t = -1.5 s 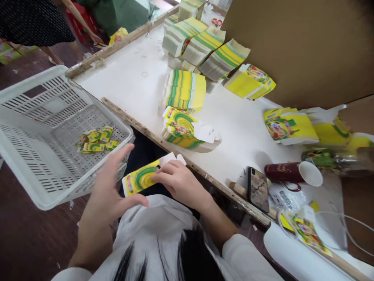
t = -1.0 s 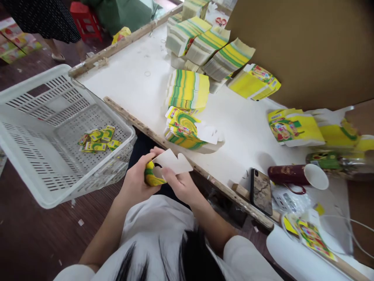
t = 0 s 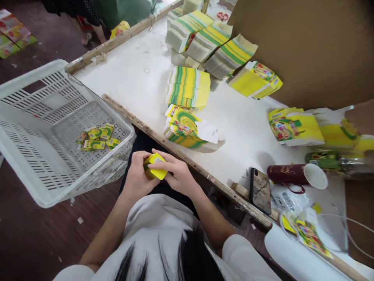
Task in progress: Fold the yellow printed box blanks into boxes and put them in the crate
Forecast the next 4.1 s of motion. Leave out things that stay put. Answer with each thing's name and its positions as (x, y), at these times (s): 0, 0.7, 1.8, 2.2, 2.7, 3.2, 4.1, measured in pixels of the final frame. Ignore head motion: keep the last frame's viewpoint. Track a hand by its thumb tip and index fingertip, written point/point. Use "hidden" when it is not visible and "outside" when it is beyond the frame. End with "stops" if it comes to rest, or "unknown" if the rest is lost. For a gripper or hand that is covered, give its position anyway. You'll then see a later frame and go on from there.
yellow printed box: (155, 166) (157, 167) (158, 166) (82, 132) hidden hidden hidden
yellow printed box: (187, 123) (187, 123) (187, 123) (187, 123) (186, 122) (187, 121) (146, 153)
left hand: (158, 172)/(151, 157) (160, 175)/(158, 150) (162, 173)/(159, 158) (132, 150)/(103, 130) (152, 162)/(149, 149) (161, 168)/(159, 156) (143, 155)/(146, 152)
right hand: (160, 170)/(145, 167) (159, 175)/(153, 172) (158, 173)/(157, 155) (204, 141)/(198, 152) (208, 126)/(213, 122) (196, 137)/(199, 126) (149, 167)/(153, 159)

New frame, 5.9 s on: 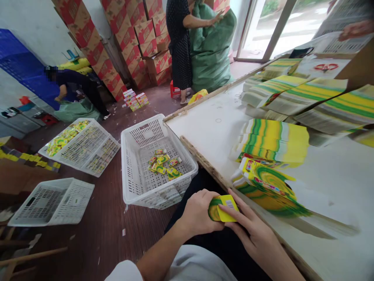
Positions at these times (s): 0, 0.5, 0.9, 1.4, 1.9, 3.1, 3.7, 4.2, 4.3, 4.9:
yellow printed box: (268, 179) (268, 179) (271, 177) (267, 177) (275, 173) (238, 200) (238, 218) (234, 214) (230, 205) (232, 210)
left hand: (226, 228)/(221, 200) (223, 216)/(217, 190) (202, 191)/(197, 174) (212, 203)/(209, 189) (219, 208)/(218, 191) (210, 207)/(198, 176) (239, 237)/(235, 199) (231, 227)/(231, 201) (232, 228)/(228, 193) (230, 225)/(226, 197)
right hand: (231, 218)/(219, 204) (237, 213)/(236, 191) (295, 199)/(294, 190) (286, 194)/(289, 183) (290, 193)/(293, 177) (257, 211)/(240, 200) (232, 204)/(224, 185) (230, 205)/(223, 183) (223, 210)/(220, 187) (232, 215)/(222, 208)

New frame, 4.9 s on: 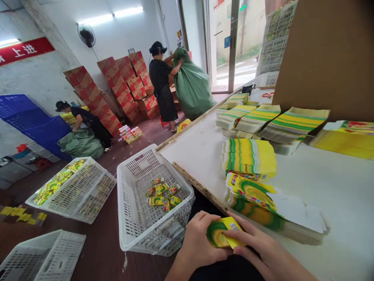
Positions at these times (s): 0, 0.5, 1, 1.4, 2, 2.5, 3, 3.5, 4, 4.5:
yellow printed box: (224, 233) (170, 190) (161, 194) stops
yellow printed box: (252, 192) (252, 192) (253, 186) (195, 211) (208, 214) (217, 223) (226, 230) (223, 226) (220, 226) hidden
yellow printed box: hidden hidden hidden (247, 244) (247, 244) (247, 244) (247, 244) (247, 244) (247, 244) (231, 253)
left hand: (233, 255)/(223, 221) (176, 198)/(157, 183) (204, 217)/(198, 202) (193, 206)/(203, 203) (197, 207)/(197, 204) (228, 239)/(213, 214) (231, 248)/(224, 219) (223, 241)/(218, 216) (219, 241)/(213, 213) (202, 219)/(196, 203)
right hand: (232, 242)/(222, 235) (262, 216)/(256, 208) (272, 204)/(271, 192) (210, 243)/(212, 219) (228, 225)/(221, 223) (235, 230)/(246, 200) (233, 221)/(219, 199) (232, 233)/(219, 216) (223, 237)/(227, 204) (247, 267)/(235, 251)

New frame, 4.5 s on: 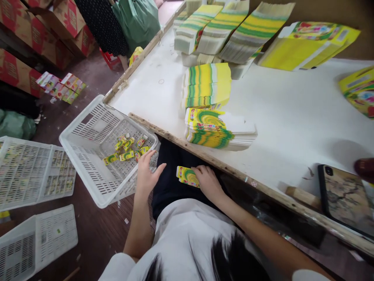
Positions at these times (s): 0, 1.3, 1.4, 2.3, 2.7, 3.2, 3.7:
yellow printed box: (188, 176) (153, 172) (152, 171) (157, 172) (158, 170) (159, 168) (161, 167)
left hand: (165, 163)/(158, 152) (135, 189)/(150, 153) (133, 191)/(150, 154) (140, 186)/(157, 157) (142, 181)/(159, 157) (147, 174)/(160, 154) (150, 170)/(163, 152)
right hand: (199, 177)/(191, 171) (170, 176)/(168, 169) (171, 177)/(168, 168) (170, 178)/(174, 165) (171, 176)/(175, 170) (176, 174)/(174, 174) (174, 177)/(175, 176)

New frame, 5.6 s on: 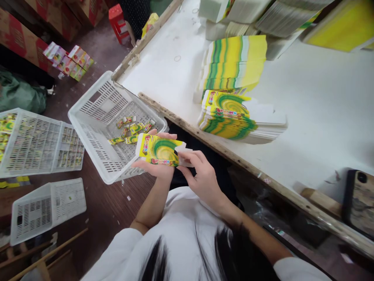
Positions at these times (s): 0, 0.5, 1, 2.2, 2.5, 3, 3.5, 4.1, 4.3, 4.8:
yellow printed box: (159, 151) (162, 152) (164, 151) (163, 152) (162, 153) (163, 148) (177, 150) (180, 159) (188, 159) (189, 158)
right hand: (181, 165)/(177, 156) (180, 166)/(179, 161) (182, 165)/(182, 161) (177, 167)/(177, 165) (176, 167)/(174, 162) (178, 164)/(174, 164) (188, 152)/(185, 159) (197, 154)/(186, 155) (185, 167)/(183, 173) (187, 151)/(175, 139)

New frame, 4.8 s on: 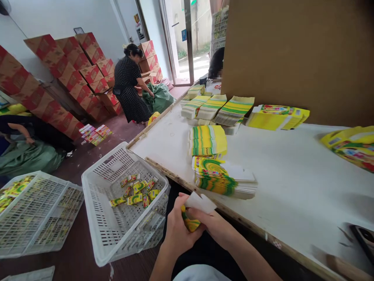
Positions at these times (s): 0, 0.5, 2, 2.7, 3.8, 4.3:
yellow printed box: (192, 216) (188, 211) (187, 210) (144, 187) hidden hidden
yellow printed box: (210, 166) (210, 166) (210, 166) (210, 166) (210, 173) (168, 204)
left hand: (201, 223)/(188, 198) (196, 219)/(186, 193) (190, 225)/(186, 202) (157, 198)/(139, 182) (202, 224)/(193, 200) (160, 197)/(172, 198)
right hand: (187, 207)/(178, 197) (192, 215)/(179, 196) (190, 220)/(184, 214) (210, 192)/(207, 182) (218, 186)/(222, 180) (178, 228)/(183, 218)

